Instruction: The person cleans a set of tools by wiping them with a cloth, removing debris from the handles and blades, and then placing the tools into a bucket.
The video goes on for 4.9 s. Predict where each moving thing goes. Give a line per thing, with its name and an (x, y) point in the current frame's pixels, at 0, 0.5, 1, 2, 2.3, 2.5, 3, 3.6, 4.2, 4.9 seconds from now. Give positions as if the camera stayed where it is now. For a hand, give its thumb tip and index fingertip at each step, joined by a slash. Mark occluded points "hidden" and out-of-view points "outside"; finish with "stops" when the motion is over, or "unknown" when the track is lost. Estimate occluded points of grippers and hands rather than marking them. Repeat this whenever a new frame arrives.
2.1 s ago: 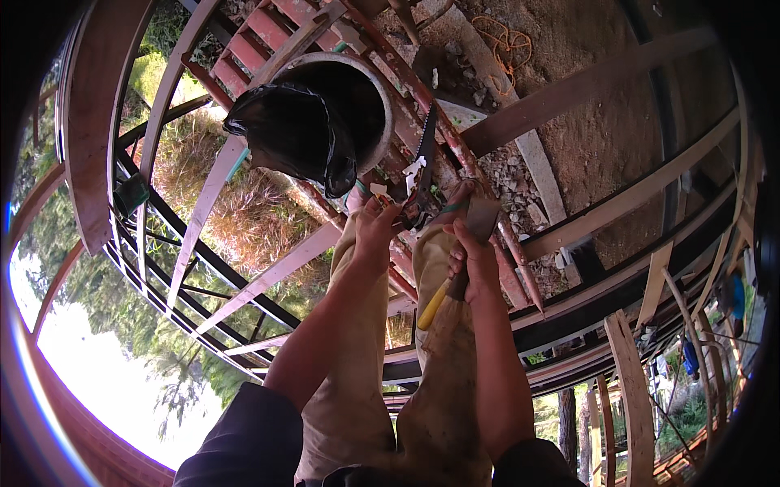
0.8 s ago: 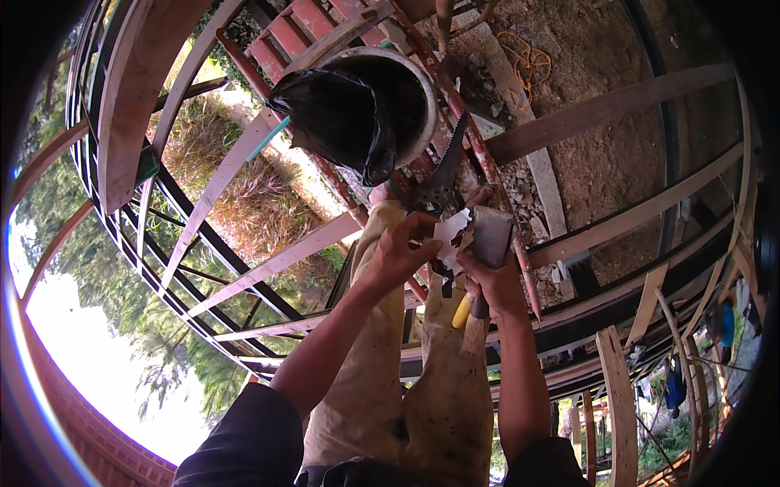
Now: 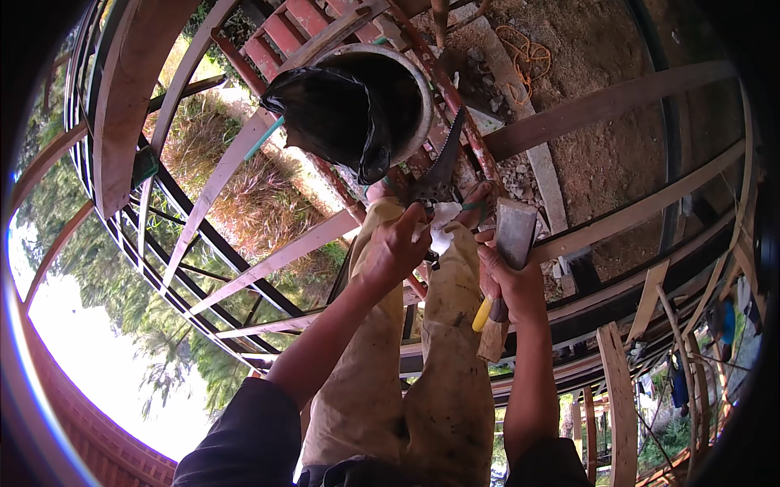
bundle of chisels with yellow and wooden handles: (503, 278) (484, 279) (474, 273) (482, 274) (483, 275) (477, 273) (443, 346) (458, 376) (477, 410) (509, 478)
torn white paper wrapper: (442, 226) (438, 227) (435, 261) (420, 230) (425, 234) (428, 238) (426, 286) hidden hidden hidden
left hand: (431, 231)/(421, 222) (415, 220)/(408, 218) (432, 243)/(429, 229) (423, 226)/(424, 217) (427, 225)/(436, 222) (423, 225)/(440, 224) (417, 273)/(444, 278) (479, 325)/(483, 328) (574, 372)/(566, 370) (590, 457)/(588, 448)
right hand: (479, 250)/(481, 244) (456, 264)/(458, 260) (449, 263)/(451, 237) (469, 281)/(477, 252) (455, 281)/(473, 255) (443, 276)/(470, 256) (440, 333)/(452, 333) (471, 392)/(460, 366) (534, 394)/(506, 382) (546, 483)/(552, 460)

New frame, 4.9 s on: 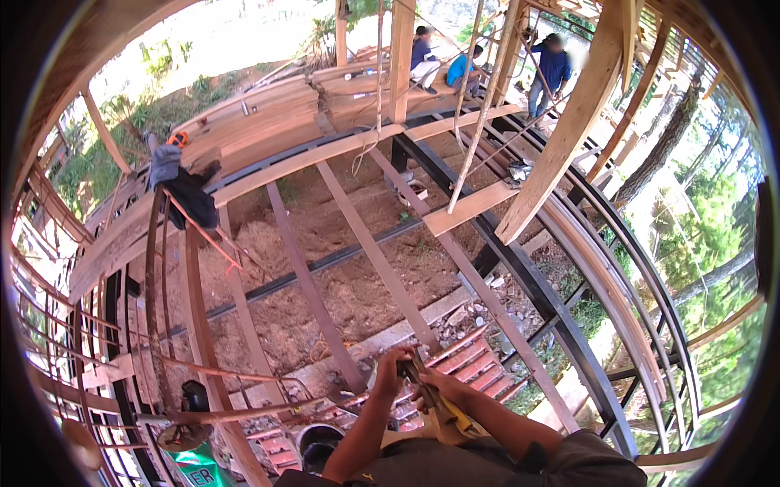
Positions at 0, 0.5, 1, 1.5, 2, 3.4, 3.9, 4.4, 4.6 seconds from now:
bundle of chisels with yellow and wooden handles: (433, 396) (420, 390) (415, 385) (413, 381) (422, 383) (422, 379) (428, 377) stops
torn white paper wrapper: hidden (388, 341) (380, 333) (383, 334) (390, 330) (379, 343) (373, 344) (373, 346) (375, 350)
left hand: (404, 353)/(412, 349) (386, 335)/(393, 329) (377, 329)/(380, 325) (381, 326)/(383, 323) (385, 329)/(385, 324) (371, 357)/(371, 347) (356, 368)/(359, 364) (360, 361)/(368, 360) (360, 375)/(364, 373)
right hand: (422, 375)/(413, 375) (409, 376)/(404, 369) (405, 386)/(405, 340) (414, 386)/(399, 348) (405, 337)/(412, 315) (380, 332)/(380, 340) (384, 330)/(382, 337) (381, 332)/(380, 339) (380, 337)/(380, 343)

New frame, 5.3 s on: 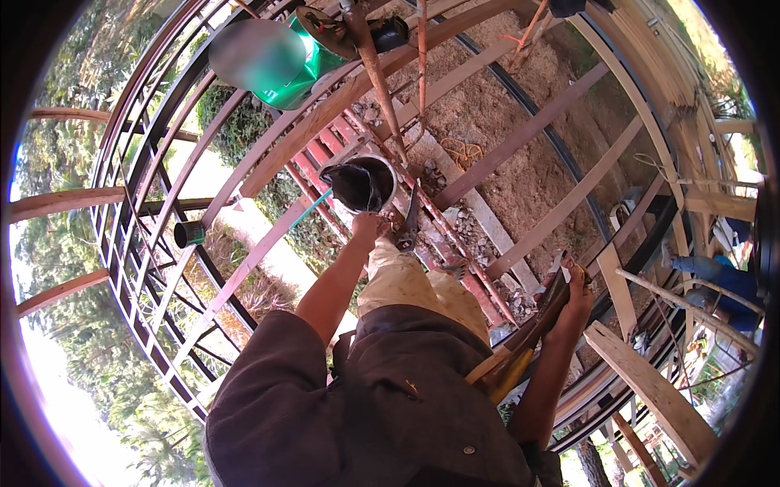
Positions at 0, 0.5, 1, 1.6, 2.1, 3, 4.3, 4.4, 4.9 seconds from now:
bundle of chisels with yellow and wooden handles: (533, 331) (538, 331) (540, 338) (527, 313) (516, 307) (519, 315) (527, 336) stops
torn white paper wrapper: (567, 270) (570, 267) (593, 284) (554, 252) (533, 238) (540, 241) (565, 270) (565, 269) (574, 270)
left hand: (382, 212)/(379, 212) (536, 225)/(545, 242) (586, 272)/(585, 284) (552, 250)/(557, 255) (530, 237)/(533, 243) (542, 245)/(545, 249) (568, 278)/(563, 276) (568, 278)/(564, 276) (576, 271)/(574, 278)
right hand: (579, 267)/(568, 271) (579, 263)/(568, 266) (590, 280)/(591, 270) (508, 338)/(551, 311) (496, 352)/(535, 317) (502, 353)/(537, 316) (583, 272)/(588, 256) (582, 273)/(589, 257) (578, 289)/(596, 270)

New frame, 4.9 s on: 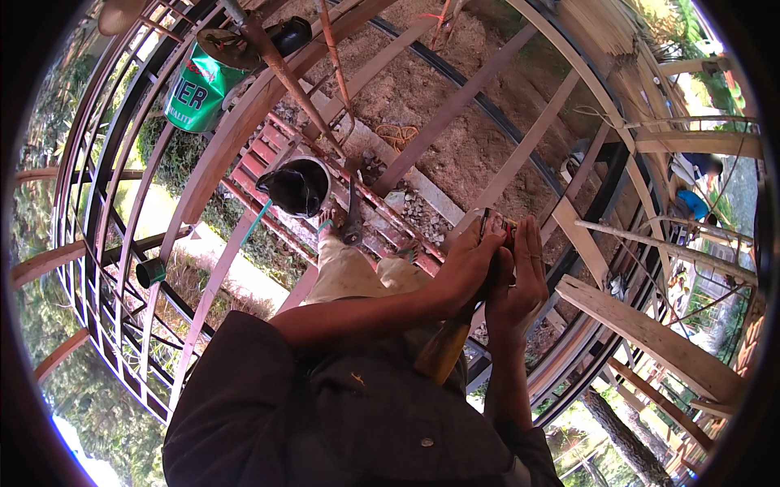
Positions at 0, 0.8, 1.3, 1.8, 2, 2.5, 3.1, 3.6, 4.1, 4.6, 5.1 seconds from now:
bundle of chisels with yellow and wooden handles: (467, 304) (341, 261) (338, 269) (322, 270) (303, 258) (322, 264) (340, 301) hidden hidden hidden (335, 324)
torn white paper wrapper: (500, 228) (338, 202) (325, 249) (309, 251) (297, 235) hidden hidden hidden hidden hidden hidden
black plastic bag: (288, 190) (288, 190) (290, 189) (281, 191) (286, 192) (294, 201) (294, 229) (296, 267) (315, 294) (313, 294) (318, 276)
left hand: (500, 229)/(503, 235) (343, 191)/(356, 207) (325, 243)/(333, 244) (310, 246)/(317, 247) (298, 230)/(305, 233) (325, 218)/(326, 210) (331, 257)/(337, 252) (328, 283)/(335, 278) (328, 292)/(335, 288) (320, 292)/(327, 288) (334, 280)/(340, 275)
right hand: (506, 246)/(524, 223) (370, 184)/(358, 186) (312, 201)/(321, 175) (329, 187)/(319, 179) (331, 187)/(327, 181) (330, 221)/(323, 219) (322, 256)/(321, 258) (307, 300)/(301, 296) (342, 282)/(344, 274) (333, 277)/(339, 276) (338, 258)/(335, 261)

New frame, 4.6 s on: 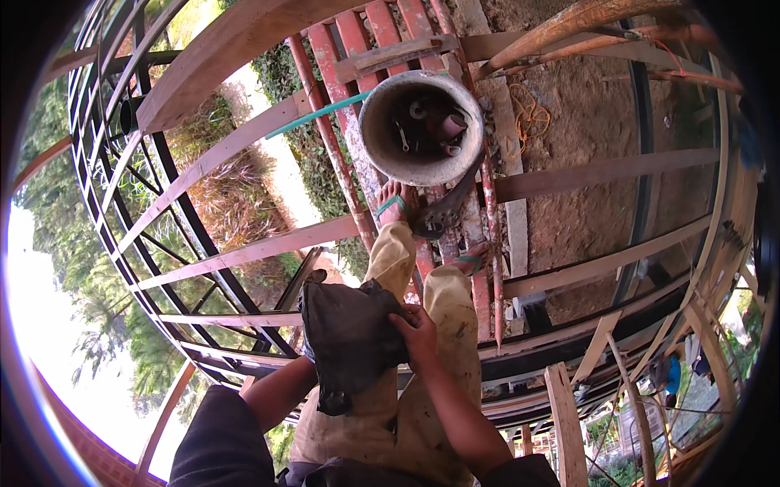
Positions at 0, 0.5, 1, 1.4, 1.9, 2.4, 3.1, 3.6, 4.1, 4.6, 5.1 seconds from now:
bundle of chisels with yellow and wooden handles: hidden (360, 374) (377, 391) (386, 379) (397, 381) (394, 386) (403, 364) (397, 351) (403, 365) (393, 371) (377, 370)
black plastic bag: (353, 337) (376, 317) (378, 331) (375, 320) (371, 330) (384, 325) (419, 313) (412, 303) (417, 316) (426, 315) (418, 321)
left hand: (359, 317)/(369, 305) (387, 307)/(396, 296) (401, 315)/(402, 311) (410, 377)/(393, 341) (313, 315)/(313, 307) (436, 345)/(400, 292) (411, 320)/(417, 312) (383, 296)/(403, 287) (384, 312)/(411, 298) (419, 322)/(424, 305) (390, 336)/(383, 328)
right hand: (392, 316)/(398, 306) (415, 292)/(404, 285) (412, 306)/(401, 303) (409, 310)/(401, 303) (403, 299)/(402, 292) (413, 298)/(418, 290) (469, 284)/(474, 267) (420, 340)/(415, 328) (449, 338)/(452, 329) (448, 343)/(449, 332) (466, 338)/(457, 328)

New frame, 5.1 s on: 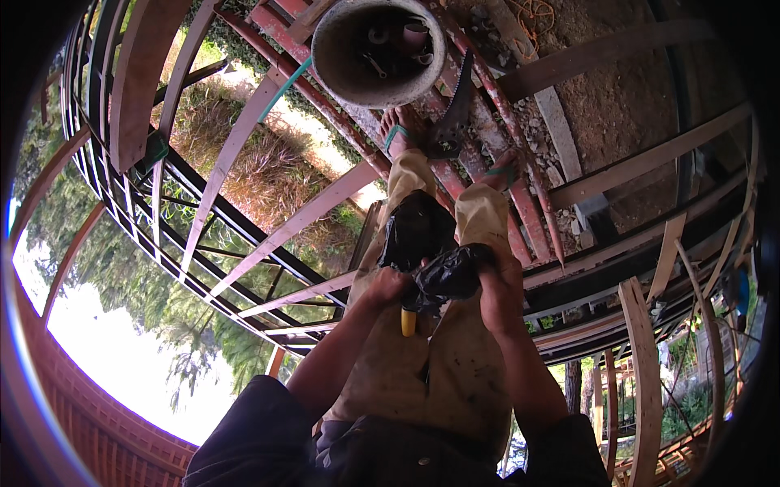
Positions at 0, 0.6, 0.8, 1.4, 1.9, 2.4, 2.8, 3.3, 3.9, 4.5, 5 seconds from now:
bundle of chisels with yellow and wooden handles: (412, 312) (401, 301) (397, 294) (410, 304) (428, 304) (441, 252) (421, 281) (414, 291) (419, 319) (439, 306) (459, 286)
black plastic bag: (429, 250) (450, 239) (429, 240) (441, 241) (452, 244) (473, 224) (464, 302) (474, 229) (489, 271) (487, 252) (505, 279)
left hand: (418, 273)/(413, 264) (421, 257)/(424, 245) (411, 245)/(414, 236) (442, 263)/(437, 232) (451, 292)/(448, 244) (449, 238)/(444, 220) (449, 292)/(454, 281) (455, 263)/(448, 257) (474, 320)/(470, 288) (462, 263)/(482, 259) (480, 303)/(480, 287)
right hand: (471, 261)/(463, 250) (565, 255)/(559, 222) (515, 296)/(514, 268) (442, 284)/(473, 206) (460, 283)/(473, 281) (483, 293)/(487, 285) (498, 293)/(486, 287) (475, 277)/(478, 281) (484, 305)/(487, 292) (494, 325)/(494, 314) (522, 320)/(523, 314)

